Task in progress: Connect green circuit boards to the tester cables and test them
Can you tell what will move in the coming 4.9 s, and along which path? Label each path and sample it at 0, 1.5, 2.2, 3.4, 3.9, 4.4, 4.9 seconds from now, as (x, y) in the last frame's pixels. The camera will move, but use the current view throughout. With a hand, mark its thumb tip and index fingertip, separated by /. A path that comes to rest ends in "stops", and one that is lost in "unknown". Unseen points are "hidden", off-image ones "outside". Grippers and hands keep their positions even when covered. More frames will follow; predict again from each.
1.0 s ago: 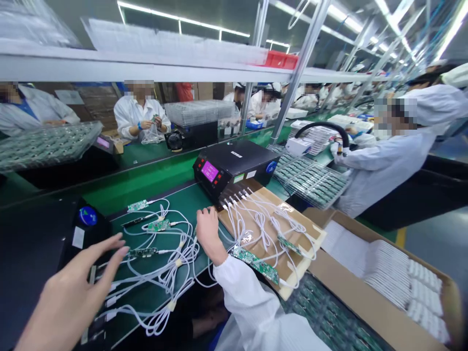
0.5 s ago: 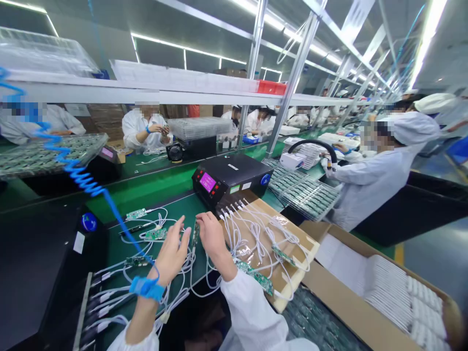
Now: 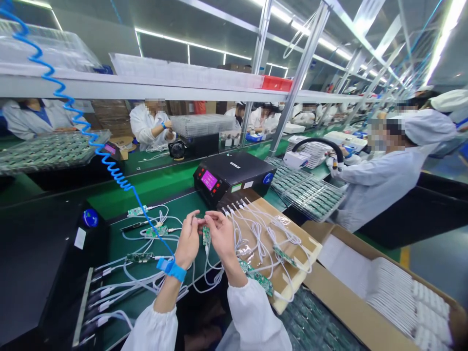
bunch of green circuit boards: (245, 266) (212, 254) (240, 240) (234, 236) (220, 227) (236, 267) (237, 257)
green circuit board: (263, 284) (263, 284) (263, 284) (263, 284) (263, 284) (263, 284) (253, 274)
white tester cable: (207, 273) hidden (210, 262) stops
left hand: (197, 214)/(198, 211) (222, 250)/(220, 251) (245, 240)/(248, 232) (234, 229)/(235, 225) (215, 220)/(217, 217) (245, 248)/(246, 259) (249, 254)/(246, 257)
right hand: (204, 214)/(204, 214) (228, 261)/(227, 263) (245, 239)/(247, 245) (243, 253)/(245, 261) (245, 255)/(237, 246) (255, 252)/(255, 253) (256, 272)/(258, 276)

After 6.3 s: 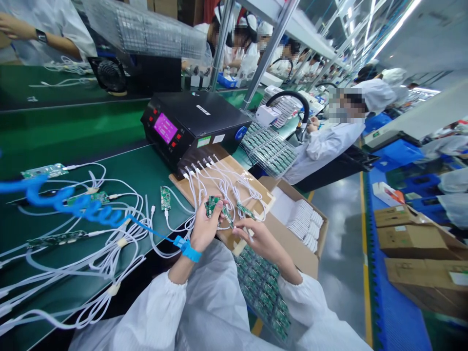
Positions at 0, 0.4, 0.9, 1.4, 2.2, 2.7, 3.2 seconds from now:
bunch of green circuit boards: (214, 207) (206, 199) (221, 205) (239, 195) (236, 192) (233, 200) (231, 250)
left hand: (225, 200)/(222, 199) (209, 188)/(209, 190) (214, 180)/(218, 185) (248, 192)/(243, 189) (235, 181)/(232, 181) (225, 180)/(227, 177) (245, 276)/(230, 216)
right hand: (232, 232)/(232, 231) (236, 234)/(229, 230) (242, 209)/(238, 205) (245, 190)/(244, 196) (242, 204)/(238, 208) unknown

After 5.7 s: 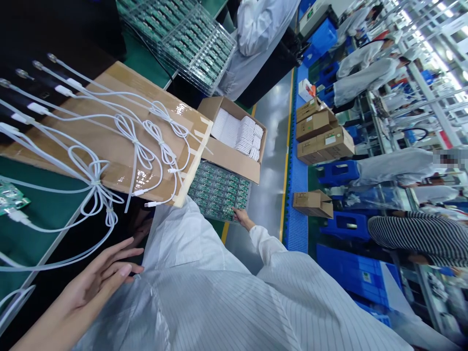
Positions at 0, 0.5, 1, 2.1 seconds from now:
bunch of green circuit boards: (235, 214) (229, 181) (226, 180) (223, 181)
right hand: (232, 205)/(232, 207) (226, 174)/(226, 175) (226, 176)/(229, 174) (220, 184)/(228, 178)

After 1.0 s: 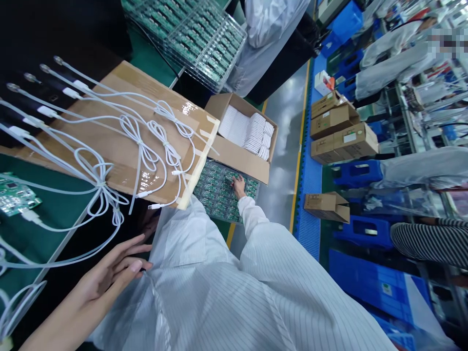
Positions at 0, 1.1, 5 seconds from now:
right hand: (233, 176)/(236, 174) (227, 184)/(235, 178) outside

